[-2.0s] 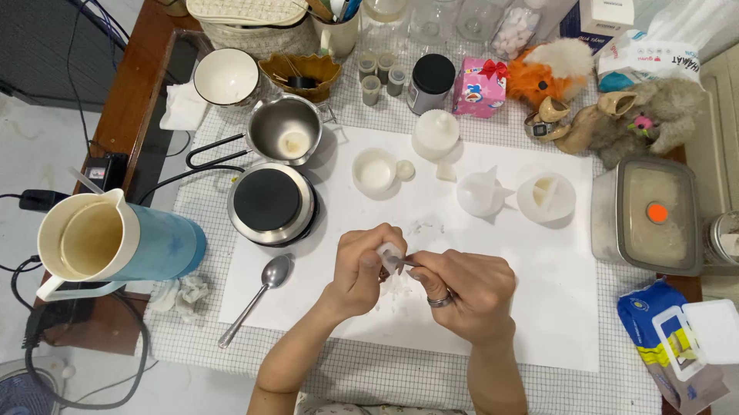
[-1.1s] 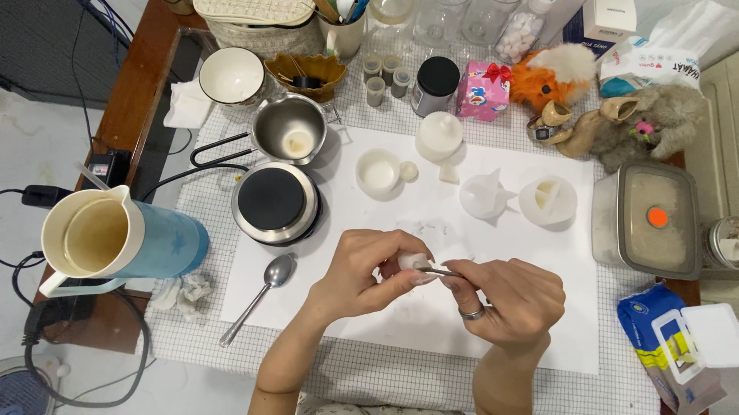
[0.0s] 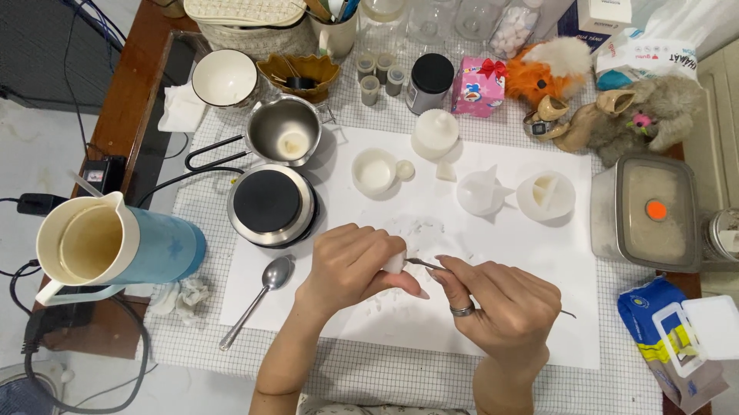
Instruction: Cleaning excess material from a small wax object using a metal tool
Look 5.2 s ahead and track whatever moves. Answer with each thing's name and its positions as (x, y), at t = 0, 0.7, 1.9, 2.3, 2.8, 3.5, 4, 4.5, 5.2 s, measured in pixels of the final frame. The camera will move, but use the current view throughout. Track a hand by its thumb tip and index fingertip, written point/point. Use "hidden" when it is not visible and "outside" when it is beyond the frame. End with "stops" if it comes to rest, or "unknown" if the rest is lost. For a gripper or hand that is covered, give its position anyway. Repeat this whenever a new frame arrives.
small white wax piece: (394, 262) (401, 267) (396, 257) (398, 246) (389, 251) (367, 242) (387, 244) (390, 255) (373, 253)
thin metal carving tool: (433, 266) (425, 274) (415, 261) (414, 255) (418, 251) (459, 236) (455, 238) (441, 246) (422, 283)
left hand: (426, 292)/(391, 254) (396, 280)/(405, 262) (386, 249)/(400, 267) (398, 266)/(394, 237) (373, 254)/(399, 257) (344, 234)/(381, 253) (370, 234)/(405, 251) (379, 257)/(398, 265) (358, 240)/(375, 255)
right hand: (436, 267)/(445, 262) (428, 274)/(443, 279) (424, 261)/(425, 268) (425, 257)/(421, 268) (422, 244)/(421, 271) (480, 244)/(460, 228) (484, 248)/(460, 244) (450, 255)/(440, 238) (449, 289)/(441, 278)

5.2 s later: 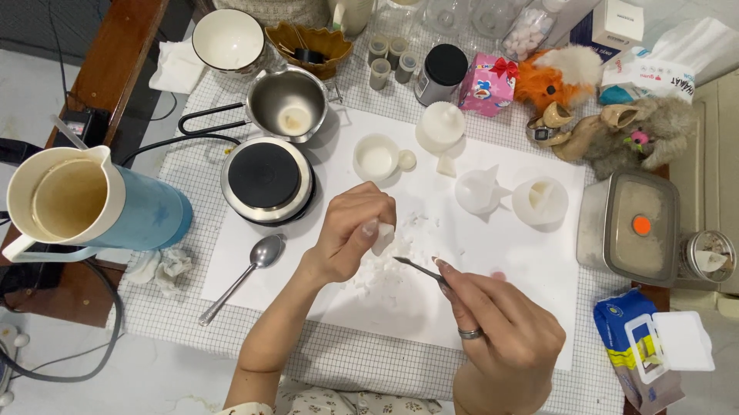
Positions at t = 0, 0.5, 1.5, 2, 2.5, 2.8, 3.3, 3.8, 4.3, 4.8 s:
small white wax piece: (382, 236) (377, 244) (382, 231) (399, 227) (386, 229) (385, 243) (382, 238) (372, 255) (393, 227) (391, 237)
thin metal carving tool: (427, 272) (416, 275) (415, 253) (429, 252) (411, 253) (414, 261) (407, 258) (393, 270) (413, 247) (412, 253)
left hand: (372, 221)/(381, 239) (374, 224)/(374, 245) (364, 237)/(392, 226) (394, 212)/(388, 243) (370, 239)/(399, 228) (368, 249)/(412, 232) (365, 225)/(387, 257) (354, 247)/(395, 243) (381, 223)/(404, 231) (376, 241)/(417, 223)
right hand: (453, 280)/(447, 268) (440, 287)/(433, 270) (430, 258)/(427, 252) (442, 256)/(446, 252) (428, 257)/(419, 255) (430, 267)/(418, 263) (433, 255)/(415, 253) (399, 277)/(382, 277) (423, 253)/(415, 244) (415, 253)/(399, 260)

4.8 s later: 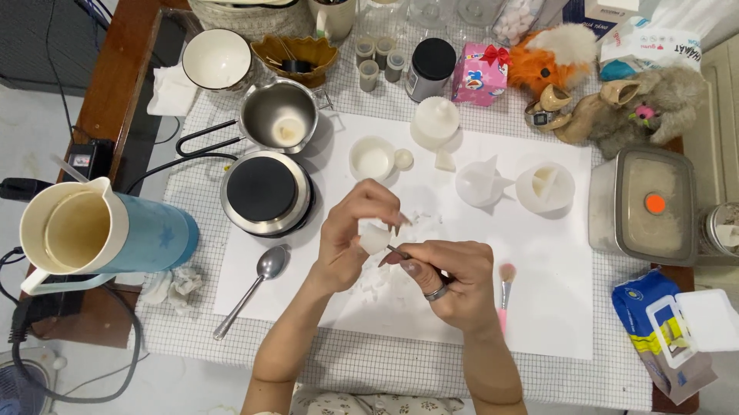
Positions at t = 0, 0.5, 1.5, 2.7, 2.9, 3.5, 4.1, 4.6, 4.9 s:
small white wax piece: (374, 239) (377, 223) (374, 239) (385, 234) (384, 239) (387, 230) (393, 229) (393, 236) (399, 236)
thin metal carving tool: (400, 252) (404, 242) (399, 257) (429, 240) (428, 235) (425, 247) (425, 259) stops
left hand: (357, 244)/(401, 222) (367, 222)/(372, 240) (363, 239)/(400, 241) (369, 236)/(400, 239) (371, 236)/(403, 243) (375, 237)/(394, 228) (378, 224)/(387, 243) (398, 238)/(390, 249) (389, 231)/(390, 253)
right hand: (401, 253)/(387, 261) (411, 247)/(406, 239) (411, 262)/(397, 281) (434, 242)/(431, 234) (436, 240)/(434, 230) (431, 252)/(432, 238) (430, 266)/(434, 245) (434, 262)/(440, 248) (431, 257)/(435, 247)

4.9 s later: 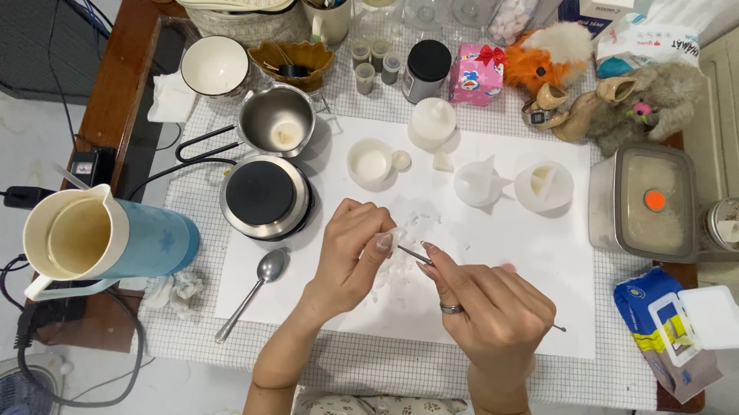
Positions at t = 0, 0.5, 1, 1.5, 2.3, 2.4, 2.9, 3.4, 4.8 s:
small white wax piece: (394, 239) (379, 251) (370, 247) (360, 241) (374, 219) (377, 219) (381, 232) (375, 222) (381, 236)
thin metal carving tool: (420, 258) (400, 263) (397, 259) (381, 255) (394, 235) (396, 236) (404, 244) (396, 238) (421, 239)
left hand: (383, 234)/(386, 256) (363, 255)/(394, 244) (356, 266)/(390, 238) (334, 234)/(372, 245) (362, 214)/(373, 231) (364, 216)/(380, 228) (340, 239)/(398, 205) (368, 225)/(371, 241) (373, 241)/(397, 245)
right hand: (427, 259)/(431, 249) (414, 264)/(407, 263) (397, 262)/(388, 265) (388, 261)/(379, 260) (401, 241)/(394, 240) (408, 242)/(397, 246) (409, 243)/(398, 259) (402, 243)/(397, 247) (427, 242)/(428, 236)

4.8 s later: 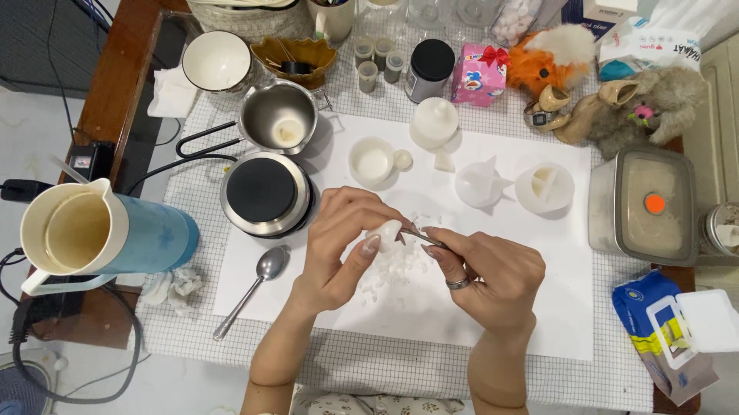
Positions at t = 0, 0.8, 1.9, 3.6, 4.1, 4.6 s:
small white wax piece: (386, 233) (394, 236) (404, 227) hidden hidden hidden
thin metal carving tool: (425, 237) (425, 252) (423, 246) (428, 256) (406, 280) (441, 268)
left hand: (378, 238)/(401, 242) (387, 233)/(393, 255) (399, 210)/(391, 255) unknown
right hand: (431, 241)/(432, 234) (434, 256)/(433, 242) (442, 248)/(435, 247) (436, 262)/(431, 254) (411, 286)/(418, 274) (451, 275)/(446, 261)

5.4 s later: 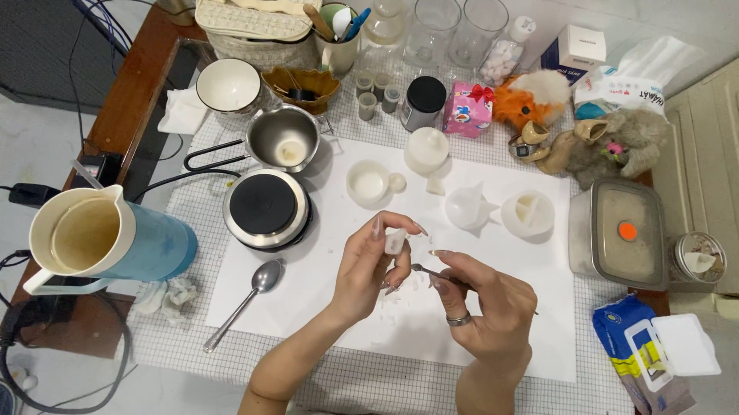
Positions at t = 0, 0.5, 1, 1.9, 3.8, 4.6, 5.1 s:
small white wax piece: (395, 241) (403, 246) (405, 254) (395, 270) (355, 318) (394, 246) (393, 266)
thin metal carving tool: (436, 274) (424, 270) (429, 265) (421, 280) (476, 269) (413, 257) (424, 271)
left hand: (380, 227)/(419, 236) (398, 237)/(424, 228) (421, 265)/(427, 254) (417, 284)/(407, 269) (341, 329)/(378, 321) (417, 262)/(408, 251) (417, 276)/(412, 265)
right hand: (440, 277)/(447, 258) (431, 272)/(431, 268) (434, 270)/(436, 267) (432, 278)/(427, 273) (476, 275)/(473, 268) (432, 267)/(426, 258) (429, 278)/(426, 268)

